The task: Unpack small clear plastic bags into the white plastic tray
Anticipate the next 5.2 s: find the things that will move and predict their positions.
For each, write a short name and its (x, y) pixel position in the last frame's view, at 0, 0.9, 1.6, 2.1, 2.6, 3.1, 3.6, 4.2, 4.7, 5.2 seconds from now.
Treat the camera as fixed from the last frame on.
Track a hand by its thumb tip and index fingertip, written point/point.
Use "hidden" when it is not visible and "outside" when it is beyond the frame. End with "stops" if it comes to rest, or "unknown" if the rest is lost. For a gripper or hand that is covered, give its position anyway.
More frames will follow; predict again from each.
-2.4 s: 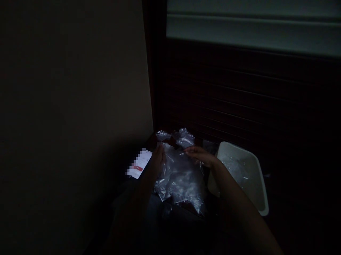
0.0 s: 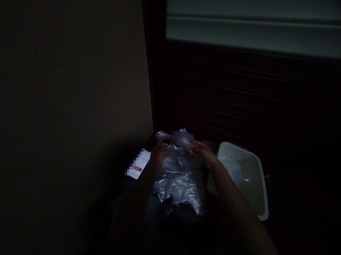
left hand: (164, 148)/(165, 145) (171, 150)/(172, 148) (169, 151)/(169, 148) (167, 150)/(166, 150) (165, 146)/(165, 144) (166, 149)/(162, 143) unknown

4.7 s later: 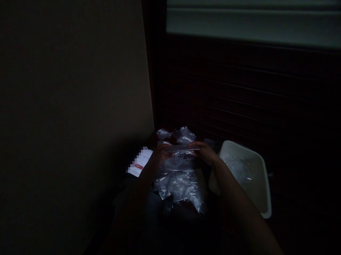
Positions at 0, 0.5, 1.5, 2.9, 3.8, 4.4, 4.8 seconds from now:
clear plastic zip bag: (180, 152) (180, 151) (184, 155) (180, 159) (181, 159) (181, 156) (183, 150)
right hand: (192, 149)/(190, 146) (195, 141)/(191, 144) (188, 151)/(186, 144) (182, 157)/(180, 157) (182, 156)/(184, 156) (184, 152)/(185, 152) (186, 148)/(188, 149)

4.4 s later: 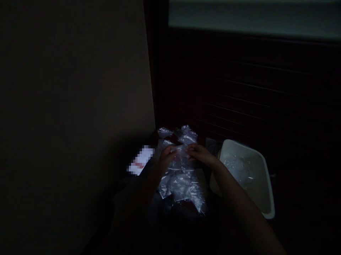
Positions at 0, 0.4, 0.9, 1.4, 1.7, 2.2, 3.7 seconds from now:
left hand: (178, 150)/(177, 149) (179, 151)/(181, 150) (181, 154)/(182, 153) (183, 154)/(183, 154) (180, 153)/(181, 152) (178, 151)/(179, 149) unknown
right hand: (185, 151)/(186, 151) (188, 147)/(190, 148) (188, 147)/(188, 144) (188, 146)/(190, 146) (185, 152)/(184, 150) (184, 152)/(182, 154) (186, 151)/(188, 149)

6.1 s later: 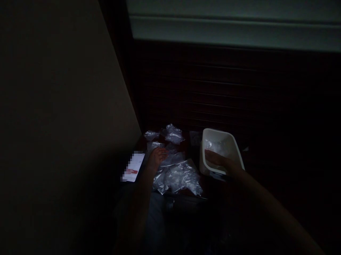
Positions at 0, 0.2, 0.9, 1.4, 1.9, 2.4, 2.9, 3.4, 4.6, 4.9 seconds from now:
clear plastic zip bag: (216, 149) (216, 149) (219, 149) (217, 152) (214, 151) (207, 149) (203, 152) hidden (171, 146) (173, 149)

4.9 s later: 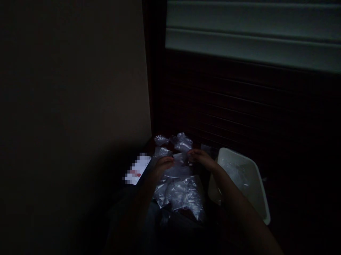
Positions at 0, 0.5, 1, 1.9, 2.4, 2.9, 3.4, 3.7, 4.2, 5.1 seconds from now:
left hand: (174, 163)/(173, 160) (181, 165)/(174, 152) (173, 157)/(173, 162) (175, 156)/(173, 155) (172, 155)/(171, 154) (171, 155)/(170, 155) (174, 156)/(173, 158) (175, 157)/(173, 159) (178, 158)/(174, 153) (182, 158)/(182, 159)
right hand: (191, 154)/(189, 153) (188, 158)/(185, 156) (186, 158)/(184, 155) (189, 153)/(189, 155) (191, 150)/(190, 152) (190, 151)/(191, 157) (193, 147)/(193, 154) (195, 145)/(195, 153) (191, 149)/(192, 156) (187, 158)/(187, 158)

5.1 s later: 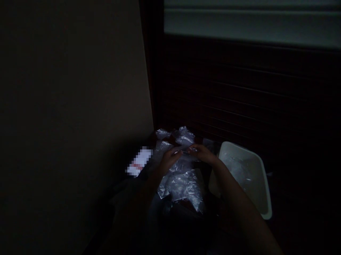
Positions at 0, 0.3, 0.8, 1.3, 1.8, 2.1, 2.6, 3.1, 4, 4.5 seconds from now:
clear plastic zip bag: (184, 153) (184, 151) (181, 147) (181, 145) (183, 140) (184, 140) (182, 141) (183, 142) (181, 143) (181, 144)
left hand: (182, 152)/(183, 153) (179, 148)/(180, 152) (170, 145)/(172, 148) (171, 145)/(172, 147) (172, 144)/(174, 146) (175, 147)/(174, 148) (173, 144)/(171, 142) (171, 143)/(171, 144) (170, 144)/(169, 142) (168, 143)/(168, 142)
right hand: (188, 152)/(188, 152) (189, 151)/(189, 149) (193, 145)/(193, 144) (192, 144)/(191, 140) (194, 141)/(194, 145) (194, 141)/(194, 142) (193, 143)/(192, 143) (194, 141)/(193, 143) (194, 142)/(192, 141) (195, 142)/(193, 140)

